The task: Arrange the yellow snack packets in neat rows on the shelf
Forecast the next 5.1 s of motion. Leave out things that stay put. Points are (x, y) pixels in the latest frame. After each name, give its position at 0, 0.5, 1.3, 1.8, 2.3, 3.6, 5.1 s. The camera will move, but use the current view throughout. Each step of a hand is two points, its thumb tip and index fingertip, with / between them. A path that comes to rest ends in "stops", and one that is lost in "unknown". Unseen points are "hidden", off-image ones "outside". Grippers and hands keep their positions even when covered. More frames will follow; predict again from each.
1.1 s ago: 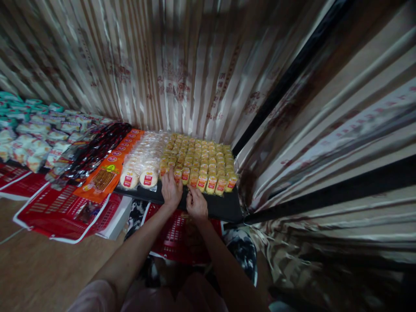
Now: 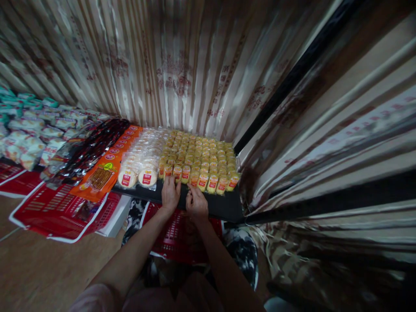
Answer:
yellow snack packet with red label: hidden hidden hidden hidden hidden (169, 187) (161, 173)
left hand: (178, 182)/(178, 179) (175, 203)/(180, 201) (191, 232)/(194, 230) unknown
right hand: (191, 195)/(187, 185) (189, 203)/(184, 196) unknown

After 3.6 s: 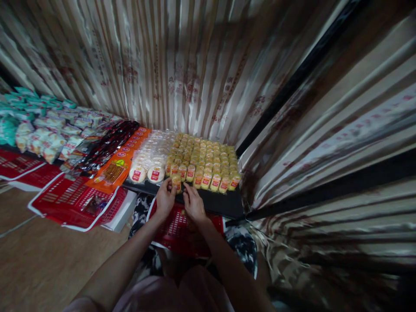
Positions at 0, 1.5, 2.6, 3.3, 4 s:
yellow snack packet with red label: (176, 183) (168, 170) stops
left hand: (174, 185)/(172, 179) (167, 173)/(165, 166) (169, 178)/(166, 168) (168, 177)/(166, 170) (159, 181)/(161, 172)
right hand: (186, 194)/(183, 183) (176, 183)/(175, 171) stops

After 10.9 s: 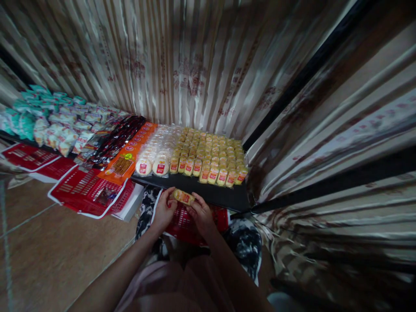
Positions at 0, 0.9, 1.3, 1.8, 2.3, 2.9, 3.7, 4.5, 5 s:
yellow snack packet with red label: (184, 198) (188, 179) (177, 173) (190, 173) (197, 170) stops
left hand: (175, 201)/(174, 190) (182, 184)/(180, 175) (175, 182)/(174, 173) (186, 179)/(186, 174) (192, 174)/(193, 171) (195, 176)/(196, 175) (194, 216)/(197, 217) unknown
right hand: (190, 202)/(193, 195) (188, 189)/(188, 187) (179, 180)/(179, 180) (190, 182)/(192, 181) (201, 182)/(198, 178) (202, 184)/(199, 178) unknown

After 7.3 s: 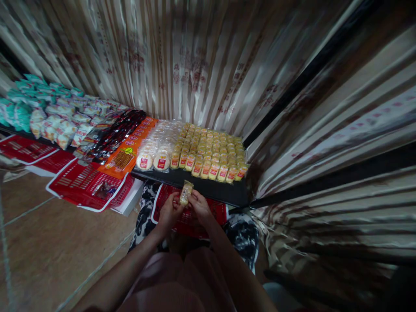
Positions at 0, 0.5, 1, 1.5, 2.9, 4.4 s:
yellow snack packet with red label: (186, 193) (187, 191) (179, 192) (180, 191) (186, 164) (184, 162)
left hand: (183, 205)/(179, 194) (186, 204)/(183, 192) (176, 194)/(177, 194) (179, 187)/(177, 192) (182, 171)/(181, 167) (183, 169)/(183, 165)
right hand: (187, 195)/(185, 191) (186, 194)/(186, 191) (187, 194)/(187, 191) (185, 197)/(184, 183) (189, 180)/(189, 169) (188, 183)/(184, 170)

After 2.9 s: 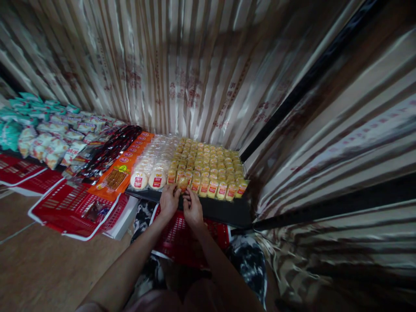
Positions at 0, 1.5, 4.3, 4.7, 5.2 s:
left hand: (178, 189)/(177, 185) (179, 188)/(179, 183) (188, 233)/(190, 231) (182, 228)/(182, 225) (177, 232)/(172, 230)
right hand: (186, 200)/(185, 187) (185, 203)/(181, 189) (197, 225)/(195, 219) (192, 233)/(187, 219) (184, 231)/(184, 221)

